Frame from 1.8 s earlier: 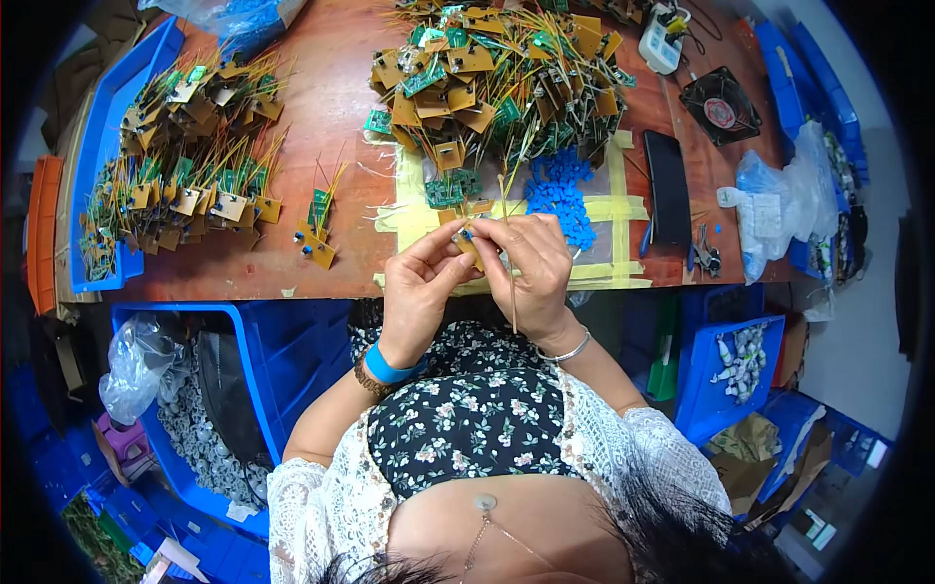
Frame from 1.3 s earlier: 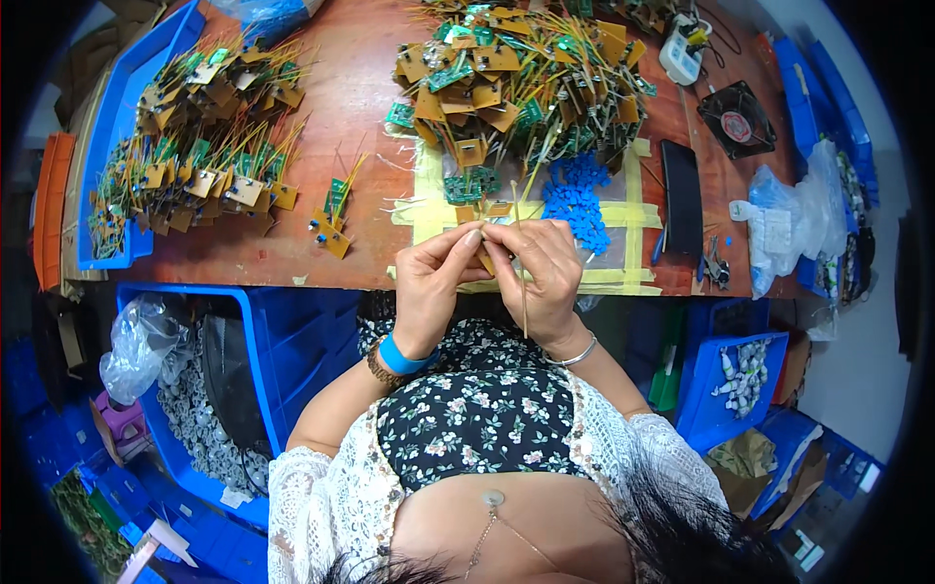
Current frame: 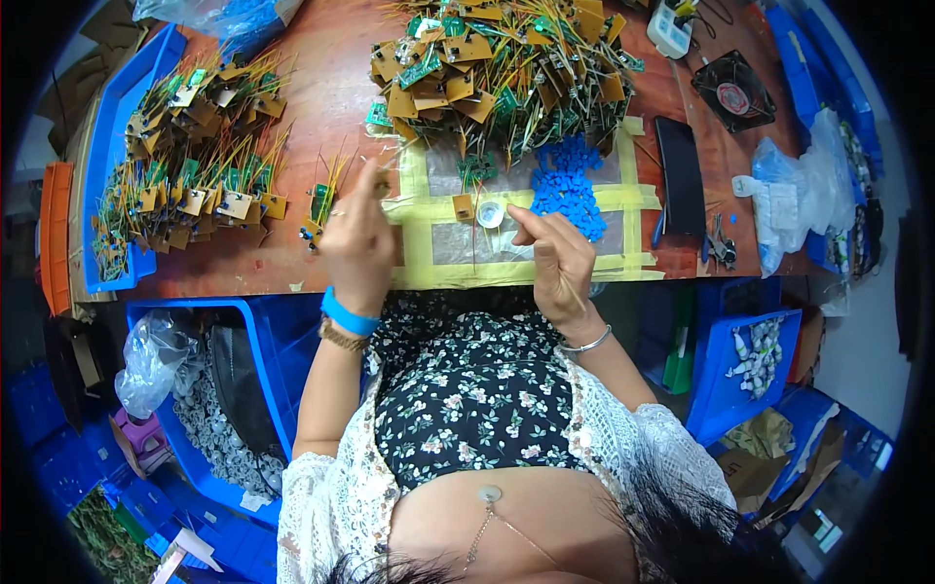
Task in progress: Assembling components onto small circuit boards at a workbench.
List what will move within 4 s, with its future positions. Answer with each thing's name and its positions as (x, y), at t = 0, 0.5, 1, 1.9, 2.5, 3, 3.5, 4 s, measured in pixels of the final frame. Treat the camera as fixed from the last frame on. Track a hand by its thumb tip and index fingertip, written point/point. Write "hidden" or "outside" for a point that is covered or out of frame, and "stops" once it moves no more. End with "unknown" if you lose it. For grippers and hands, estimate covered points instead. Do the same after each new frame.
thin wooden stick: (562, 273) (578, 256) (543, 250) (536, 257) (524, 274) (564, 221) (550, 216) (518, 245)
brown and green wired circuit board: (461, 164) (476, 189) (423, 192) (465, 227) (464, 227) (460, 227) (467, 227) (475, 236)
left hand: (379, 201)/(374, 159) (447, 180)/(461, 166) (410, 189)/(411, 169) (457, 242)/(450, 207) (460, 243)/(451, 211) (455, 245)/(444, 209) (461, 245)/(451, 206) (477, 249)/(476, 216)
right hand: (536, 235)/(517, 213) (587, 226)/(551, 227) (528, 215)/(513, 225) (532, 227)/(487, 240) (498, 251)/(492, 250) (539, 224)/(544, 204) (530, 219)/(531, 204) (490, 238)/(486, 219)

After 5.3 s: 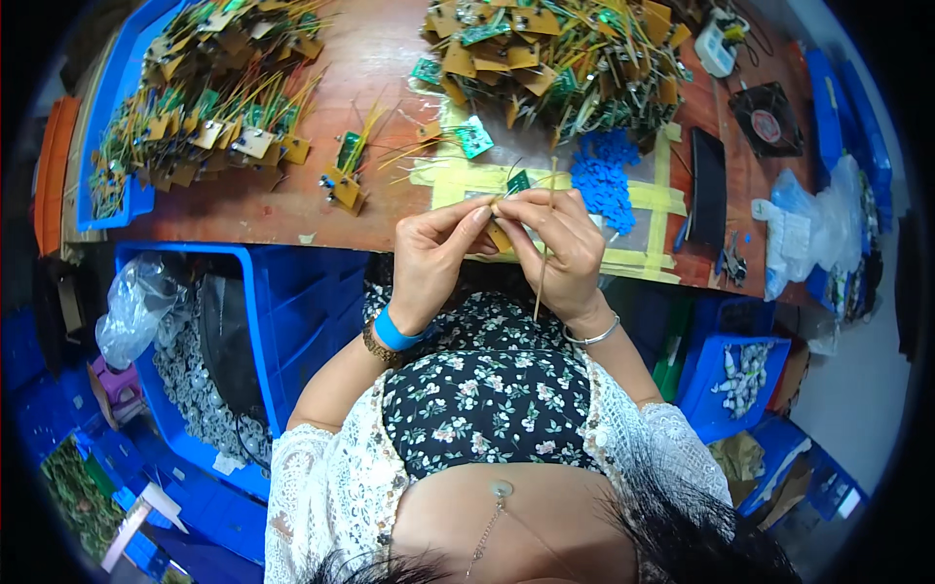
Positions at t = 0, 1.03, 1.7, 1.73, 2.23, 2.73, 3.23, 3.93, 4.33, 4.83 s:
thin wooden stick: (548, 238) (594, 245) (583, 232) (583, 232) (557, 244) (544, 252) (595, 218) (537, 224) (542, 230) (542, 232)
brown and green wired circuit board: (500, 231) hidden (346, 184) stops
brown and green wired circuit board: (430, 133) (416, 148) (464, 202) (468, 202) (494, 210) (494, 204) (481, 201) (496, 221) stops
small blue plastic cap: hidden hidden hidden hidden hidden hidden (569, 200) (501, 210) (495, 213) (493, 213)
left hand: (482, 215)/(495, 204) (420, 157)/(420, 117) (453, 198)/(451, 172) (459, 202)/(458, 175) (489, 223)/(485, 189) (486, 222)/(483, 185) (474, 216)/(468, 178) (491, 226)/(495, 192) (492, 228)/(498, 196) (495, 227)/(504, 197)
right hand: (508, 222)/(507, 208) (595, 214)/(554, 197) (584, 202)/(547, 206) (587, 205)/(545, 209) (555, 219)/(512, 221) (525, 238)/(513, 231) (571, 210)/(579, 193) (511, 217)/(510, 197) stops

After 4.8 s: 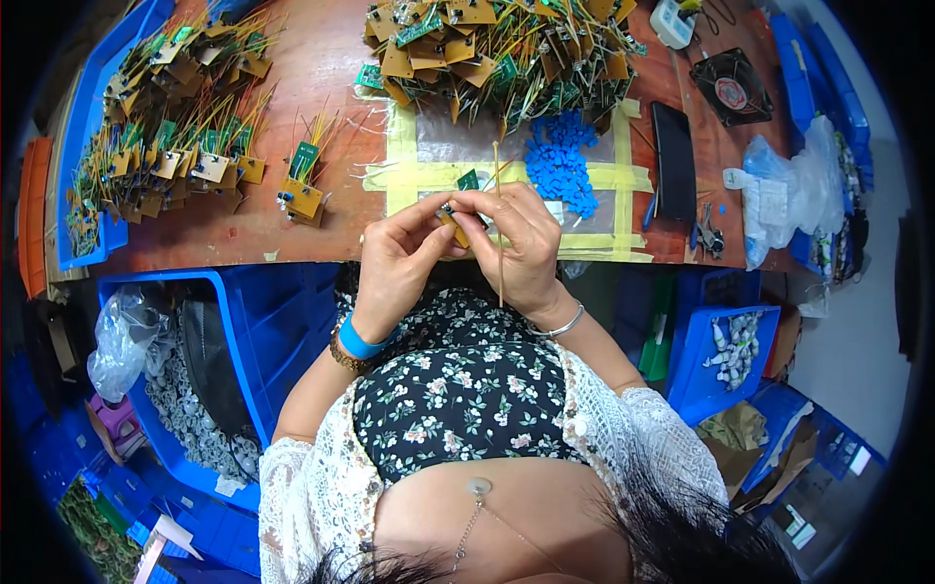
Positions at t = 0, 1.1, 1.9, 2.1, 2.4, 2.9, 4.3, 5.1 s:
thin wooden stick: (500, 225) (531, 216) (531, 220) (533, 217) (522, 234) (501, 244) (518, 234) (497, 228)
brown and green wired circuit board: (454, 226) hidden (299, 198) stops
brown and green wired circuit board: hidden hidden (392, 194) (415, 201) (448, 205) (453, 203) (452, 207) (459, 217)
left hand: (452, 226)/(460, 194) (355, 115)/(344, 84) (373, 189)/(374, 168) (403, 200)/(399, 174) (444, 219)/(435, 181) (448, 223)/(440, 183) (449, 223)/(443, 184) (454, 224)/(459, 192)
right hand: (467, 215)/(464, 196) (493, 201)/(491, 183) (517, 188)/(499, 197) (527, 192)/(503, 203) (529, 207)/(478, 221) (487, 228)/(470, 226) (485, 212)/(488, 204) (470, 216)/(465, 200)

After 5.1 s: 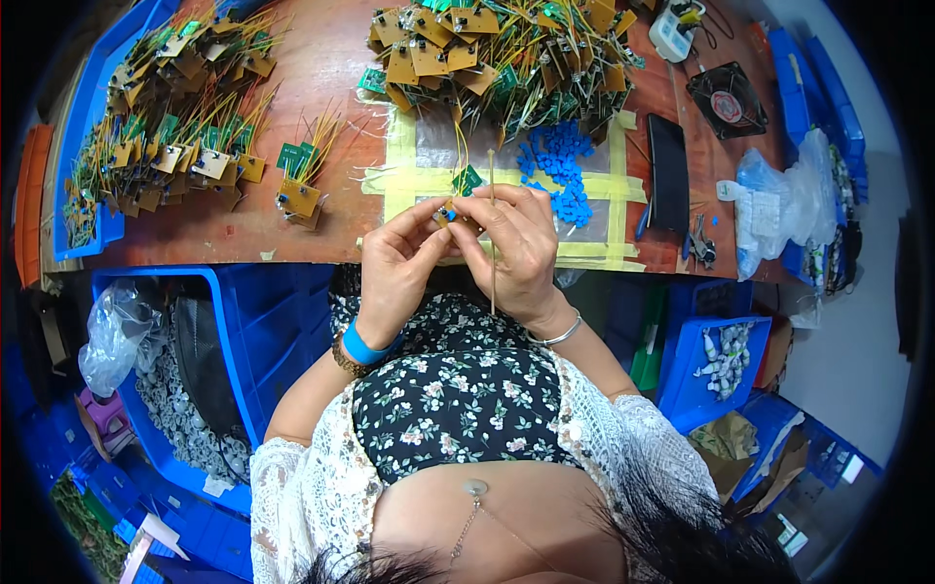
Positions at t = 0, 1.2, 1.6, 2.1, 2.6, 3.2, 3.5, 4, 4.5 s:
thin wooden stick: (492, 234) (486, 243) (496, 237) (502, 234) (506, 223) (506, 227) (512, 240) (537, 254) (523, 228)
brown and green wired circuit board: (456, 222) (447, 235) (296, 198) (298, 196) (274, 49) stops
small stack of wired circuit boards: (301, 209) (301, 209) (301, 209) (301, 202) (280, 55) stops
brown and green wired circuit board: hidden hidden hidden hidden hidden hidden (390, 24) (330, 145) (406, 215)
left hand: (450, 229)/(456, 198) (434, 216)/(449, 202) (288, 201)/(284, 182) (318, 211)/(323, 167) (305, 61)/(312, 24) (358, 40)/(344, 11) (400, 36)/(381, 15) (330, 143)/(315, 117) (391, 212)/(394, 192)
right hand: (466, 221)/(462, 205) (459, 224)/(454, 207) (462, 225)/(458, 209) (472, 221)/(469, 207) (479, 215)/(478, 204) (478, 213)/(476, 203) (480, 220)/(480, 211) (508, 220)/(493, 198) (509, 197)/(492, 204)

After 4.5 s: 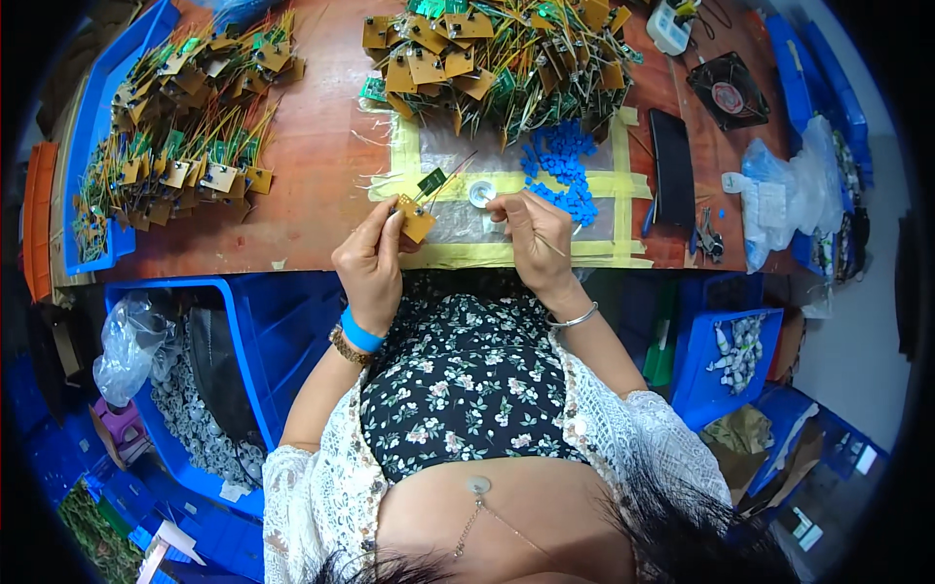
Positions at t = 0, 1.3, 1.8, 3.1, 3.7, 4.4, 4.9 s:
thin wooden stick: (529, 229) (559, 266) (546, 210) (505, 238) (494, 244) (569, 264) (540, 235)
brown and green wired circuit board: (413, 220) (446, 217) (443, 216) (465, 232) (457, 242) (304, 210) (304, 210)
small blue plastic cap: hidden hidden hidden (461, 220) (357, 227) (237, 242) (237, 242)
left hand: (399, 218)/(401, 198) (442, 231)/(434, 197) (436, 233)/(429, 198) (461, 239)/(463, 201) (441, 225)/(455, 209) (513, 145)/(507, 108) (427, 163)/(426, 138)
right hand: (513, 200)/(498, 207) (518, 231)/(505, 224) (525, 209)/(530, 190) (478, 227)/(477, 213) (467, 234)/(465, 223) (559, 223)/(528, 195) (521, 200)/(506, 207)

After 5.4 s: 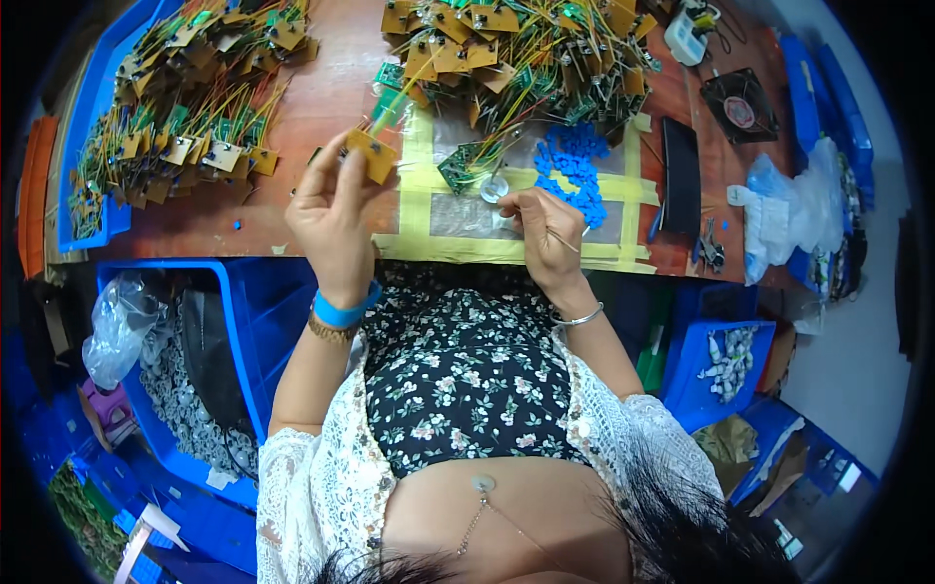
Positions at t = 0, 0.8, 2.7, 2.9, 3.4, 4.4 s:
thin wooden stick: (541, 223) (552, 247) (505, 232) (508, 235) (502, 236) (250, 222)
brown and green wired circuit board: (370, 155) (460, 212) (462, 220) (466, 227) (458, 224) hidden
left hand: (359, 156)/(362, 133) (455, 227)/(450, 189) (464, 236)/(463, 196) (465, 239)/(466, 199) (454, 230)/(464, 202) (310, 278)/(299, 262)
right hand: (529, 192)/(511, 204) (564, 218)/(502, 230) (479, 224)/(477, 210) (481, 224)/(477, 210) (473, 225)/(469, 215) (257, 229)/(254, 225)

